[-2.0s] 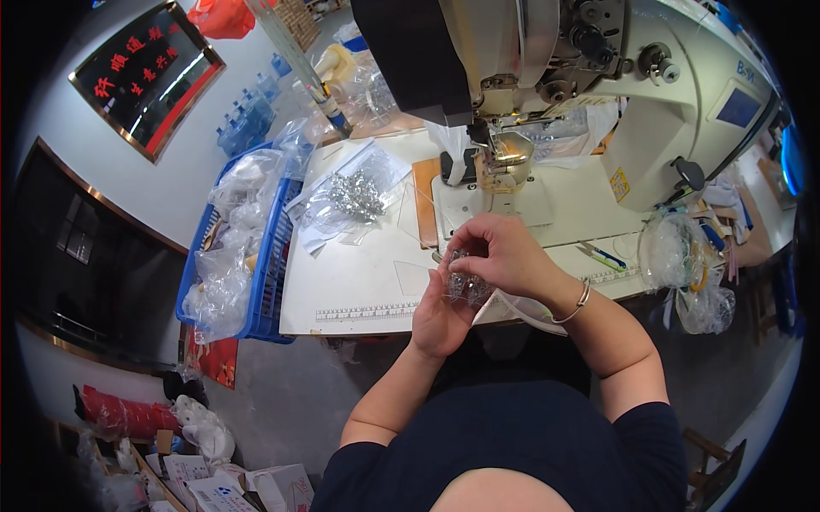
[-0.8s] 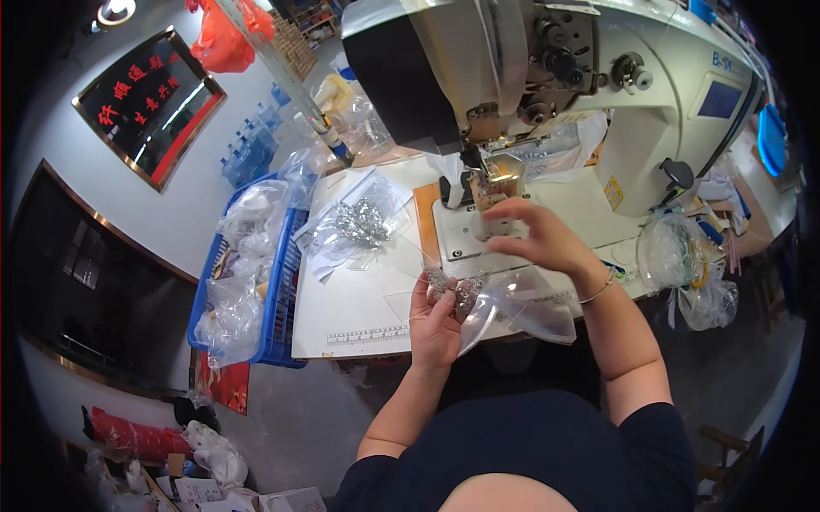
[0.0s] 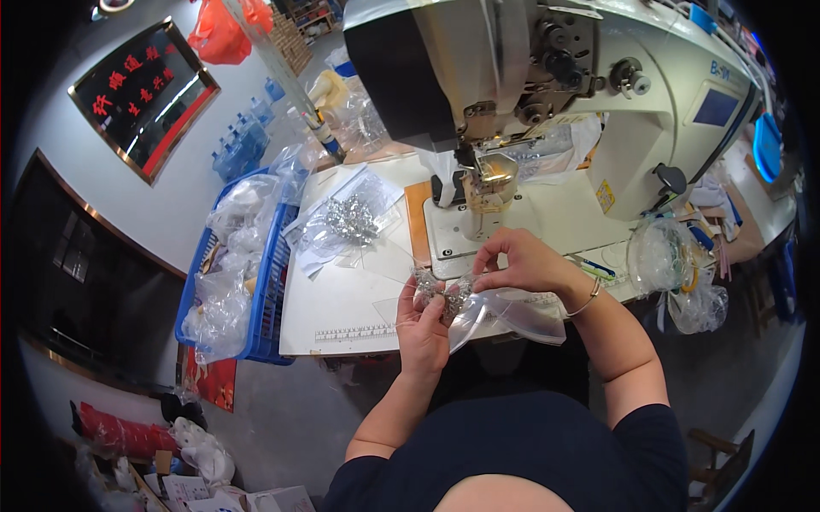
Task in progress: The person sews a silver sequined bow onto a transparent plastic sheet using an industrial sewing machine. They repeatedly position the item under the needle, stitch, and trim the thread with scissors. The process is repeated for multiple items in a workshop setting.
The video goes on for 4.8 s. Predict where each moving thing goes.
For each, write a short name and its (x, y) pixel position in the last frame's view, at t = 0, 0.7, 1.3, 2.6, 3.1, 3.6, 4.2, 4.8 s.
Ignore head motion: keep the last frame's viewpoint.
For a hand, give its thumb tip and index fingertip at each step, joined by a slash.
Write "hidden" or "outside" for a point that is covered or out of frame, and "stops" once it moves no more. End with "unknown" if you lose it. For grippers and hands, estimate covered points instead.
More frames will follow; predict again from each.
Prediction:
silver sequined bow: (443, 292) (443, 294) (459, 294) (444, 293) (443, 293) (448, 293) (446, 268) (443, 268)
left hand: (436, 298)/(415, 274) (444, 300)/(423, 272) (432, 291)/(447, 265) (435, 298)/(420, 270) (435, 296)/(422, 271) (457, 299)/(443, 275) (423, 305)/(412, 292) (435, 288)/(438, 280)
right hand: (481, 289)/(486, 275) (472, 278)/(463, 243) (457, 285)/(454, 258) (477, 302)/(478, 282) (475, 299)/(477, 274) (460, 299)/(463, 291) (447, 263)/(459, 266) (438, 264)/(447, 274)

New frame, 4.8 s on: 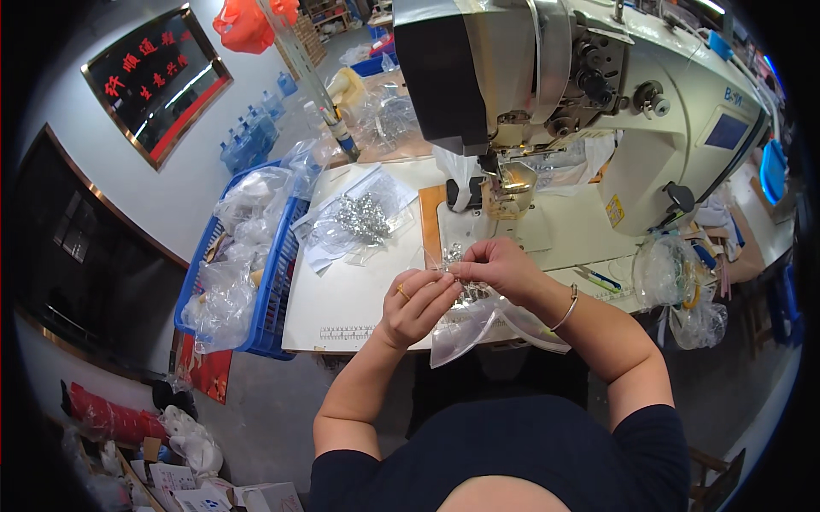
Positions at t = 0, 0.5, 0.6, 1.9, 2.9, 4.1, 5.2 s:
silver sequined bow: (459, 271) (413, 267) (415, 268) (477, 240) (489, 188) (492, 192) (480, 257)
green-handled thread snips: (598, 278) (598, 278) (598, 278) (598, 278) hidden hidden (589, 250)
left hand: (449, 290)/(453, 283) (411, 273)/(403, 269) (415, 274)/(408, 269) (458, 248)/(461, 227) (472, 184)/(468, 182) (477, 189)/(467, 183) (466, 265)/(458, 259)
right hand: (454, 267)/(461, 278) (454, 293)/(443, 278) (457, 283)/(447, 271) (497, 231)/(508, 233) (513, 175)/(525, 189) (515, 168)/(531, 189) (603, 255)/(595, 244)

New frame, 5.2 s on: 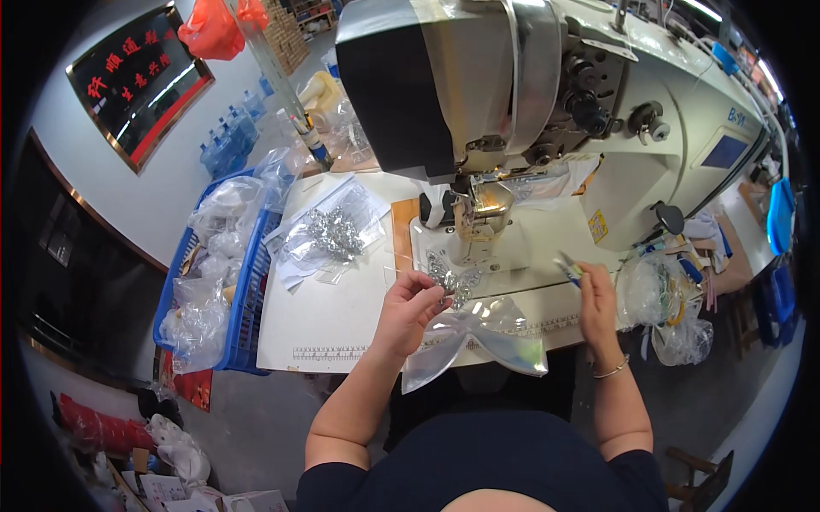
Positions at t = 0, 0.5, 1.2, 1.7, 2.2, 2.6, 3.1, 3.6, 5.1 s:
silver sequined bow: (452, 280) (445, 282) (455, 308) (465, 318) (466, 321) (455, 328) (455, 358) (453, 360) (433, 317)
green-handled thread snips: (570, 270) (486, 281) (556, 255) (507, 303) (512, 282) (522, 305) (491, 339) (487, 341) (516, 297)
left hand: (438, 290)/(430, 283) (434, 291)/(427, 283) (441, 333)/(459, 331) (455, 347)/(470, 344) (458, 355)/(467, 352) (451, 354)/(450, 357) (454, 394)/(455, 400) (452, 396)/(452, 402) (421, 309)/(422, 297)
right hand: (584, 276)/(576, 264) (485, 291)/(486, 275) (558, 258)/(546, 251) (482, 311)/(473, 304) (492, 292)/(479, 299) (514, 315)/(512, 288) (494, 352)/(490, 335) (493, 353)/(489, 336) (523, 309)/(517, 289)

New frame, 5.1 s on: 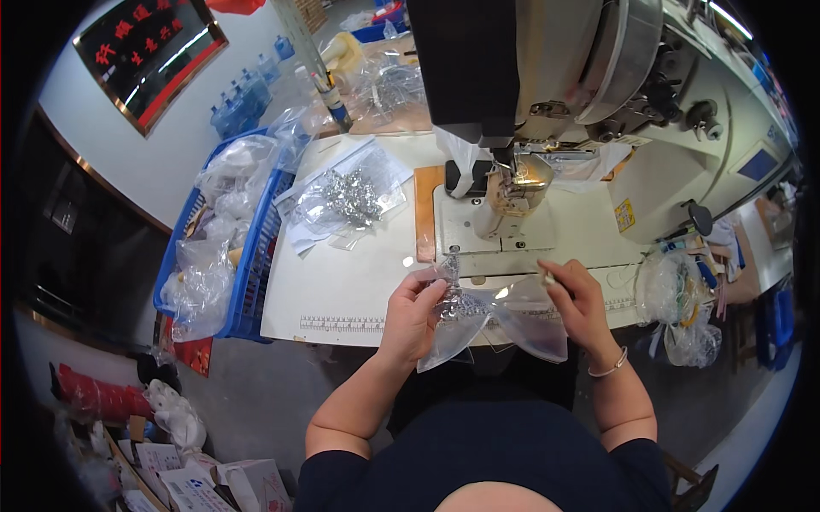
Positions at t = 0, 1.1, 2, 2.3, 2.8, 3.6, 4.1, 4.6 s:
clear plastic wing-shaped sheet: (493, 311) (493, 311) (493, 311) (493, 311) (493, 311) (493, 308) (505, 312) (536, 317)
green-handled thread snips: (548, 278) (493, 311) (571, 272) (613, 276) hidden hidden hidden (613, 283)
silver sequined bow: hidden hidden hidden hidden hidden (569, 250) (563, 248) (545, 251)
left hand: (442, 283)/(443, 270) (454, 294)/(452, 279) (309, 216)/(302, 204) (369, 219)/(359, 194) (384, 224)/(363, 187) (483, 309)/(479, 295) (437, 322)/(449, 320) (532, 280)/(533, 275)
right hand: (548, 291)/(543, 269) (500, 320)/(501, 304) (576, 278)/(573, 267) (612, 277)/(617, 268) (591, 237)/(591, 229) (581, 263)/(590, 231) (576, 261)/(570, 253) (540, 257)/(543, 241)

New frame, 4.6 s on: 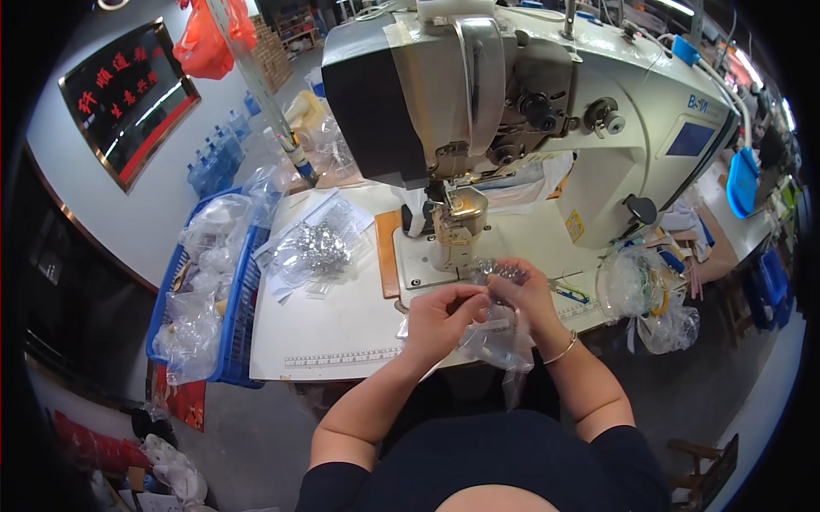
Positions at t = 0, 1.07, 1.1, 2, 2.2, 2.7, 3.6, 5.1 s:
clear plastic wing-shaped sheet: (489, 330) (460, 333) stops
silver sequined bow: (497, 273) (463, 306) (463, 306) (465, 305) (466, 304) (475, 300) (473, 306) (465, 306)
left hand: (482, 299)/(484, 295) (447, 300)/(446, 299) (447, 300)/(446, 298) (447, 301)/(443, 300) (446, 300)/(442, 299) (465, 315)/(463, 303) (460, 311)/(463, 305) (457, 318)/(451, 304)
right hand: (492, 278)/(495, 264) (475, 300)/(472, 290) (476, 298)/(473, 288) (476, 300)/(471, 288) (477, 308)/(472, 284) (474, 303)/(481, 282) (467, 313)/(475, 285) (476, 307)/(468, 286)

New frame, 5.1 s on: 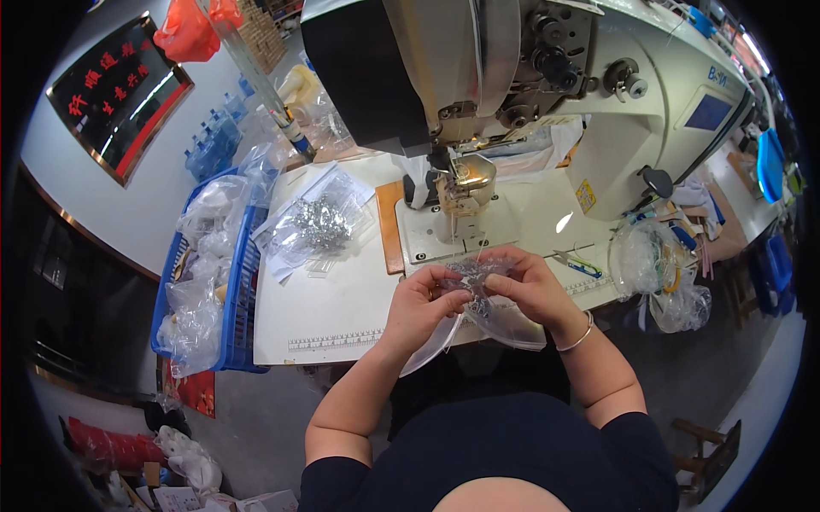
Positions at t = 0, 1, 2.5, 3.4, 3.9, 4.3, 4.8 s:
silver sequined bow: (475, 282) (479, 286) (532, 270) (482, 271) (475, 272) (473, 273) (464, 288)
left hand: (467, 294)/(460, 279) (468, 294)/(465, 288) (419, 211)/(407, 189) (463, 292)/(459, 264) (468, 296)/(464, 268) (465, 284)/(467, 277) (439, 292)/(440, 287)
right hand: (487, 283)/(478, 260) (491, 293)/(483, 267) (534, 270)/(537, 253) (479, 273)/(487, 246) (473, 274)/(478, 248) (471, 275)/(476, 255) (475, 320)/(460, 276)

